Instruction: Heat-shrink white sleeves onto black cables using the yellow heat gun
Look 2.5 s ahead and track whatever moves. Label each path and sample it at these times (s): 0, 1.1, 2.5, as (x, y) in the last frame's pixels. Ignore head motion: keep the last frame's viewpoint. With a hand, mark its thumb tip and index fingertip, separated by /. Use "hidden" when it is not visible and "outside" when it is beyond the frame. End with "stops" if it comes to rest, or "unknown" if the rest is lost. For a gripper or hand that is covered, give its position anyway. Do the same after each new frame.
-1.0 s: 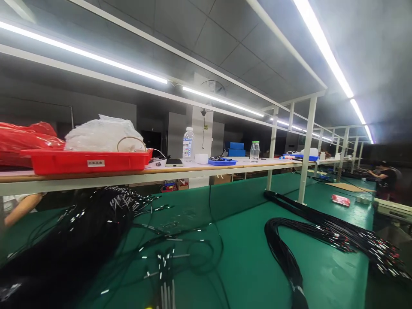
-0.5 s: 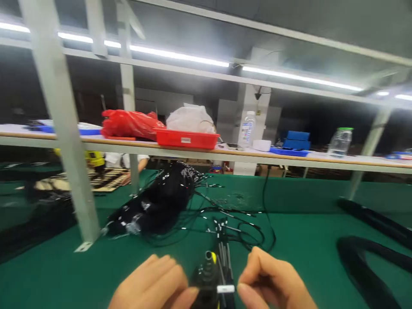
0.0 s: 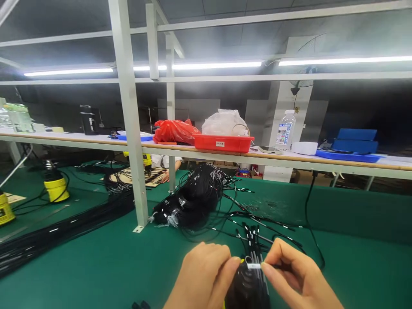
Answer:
black cable with white sleeve: (254, 266) (251, 260) (252, 258)
left hand: (233, 254)/(227, 279) (232, 243)/(227, 275) (223, 250)/(228, 260)

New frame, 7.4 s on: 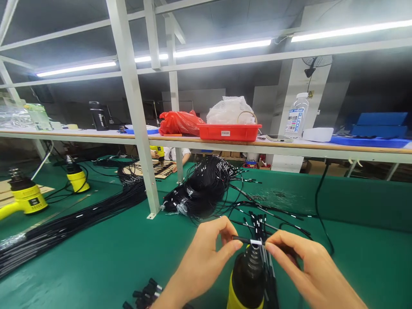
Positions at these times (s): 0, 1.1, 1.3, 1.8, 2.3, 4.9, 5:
left hand: (240, 239)/(235, 248) (239, 231)/(233, 257) (243, 234)/(237, 246) (242, 233)/(236, 255) (240, 230)/(234, 254) (240, 257)/(233, 264) (241, 249)/(232, 260)

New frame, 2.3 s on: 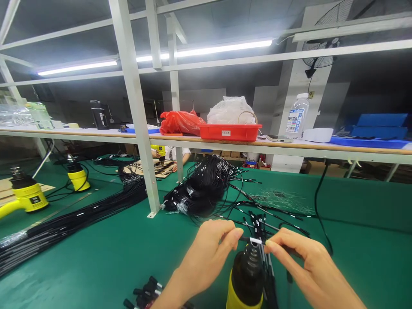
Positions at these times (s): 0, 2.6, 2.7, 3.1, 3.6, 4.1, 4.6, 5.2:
black cable with white sleeve: hidden (260, 255) (259, 251) (257, 243) (257, 241) stops
left hand: (241, 228)/(234, 251) (241, 254)/(234, 262) (241, 247)/(232, 257) (242, 236)/(236, 249) (242, 237)/(238, 243) (242, 234)/(237, 247) (241, 230)/(236, 254) (241, 232)/(235, 246)

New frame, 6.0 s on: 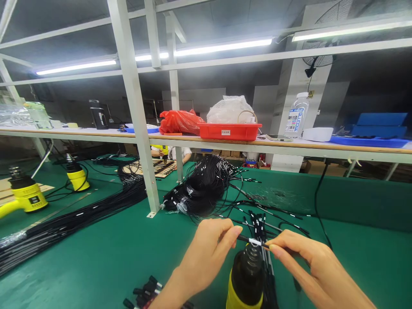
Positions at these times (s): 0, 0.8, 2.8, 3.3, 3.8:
black cable with white sleeve: hidden hidden (260, 264) (260, 247) (256, 240)
left hand: (239, 226)/(231, 252) (242, 230)/(239, 242) (253, 260)/(247, 269) (241, 243)/(226, 257) (239, 233)/(232, 246)
right hand: (269, 245)/(268, 263) (269, 241)/(271, 256) unknown

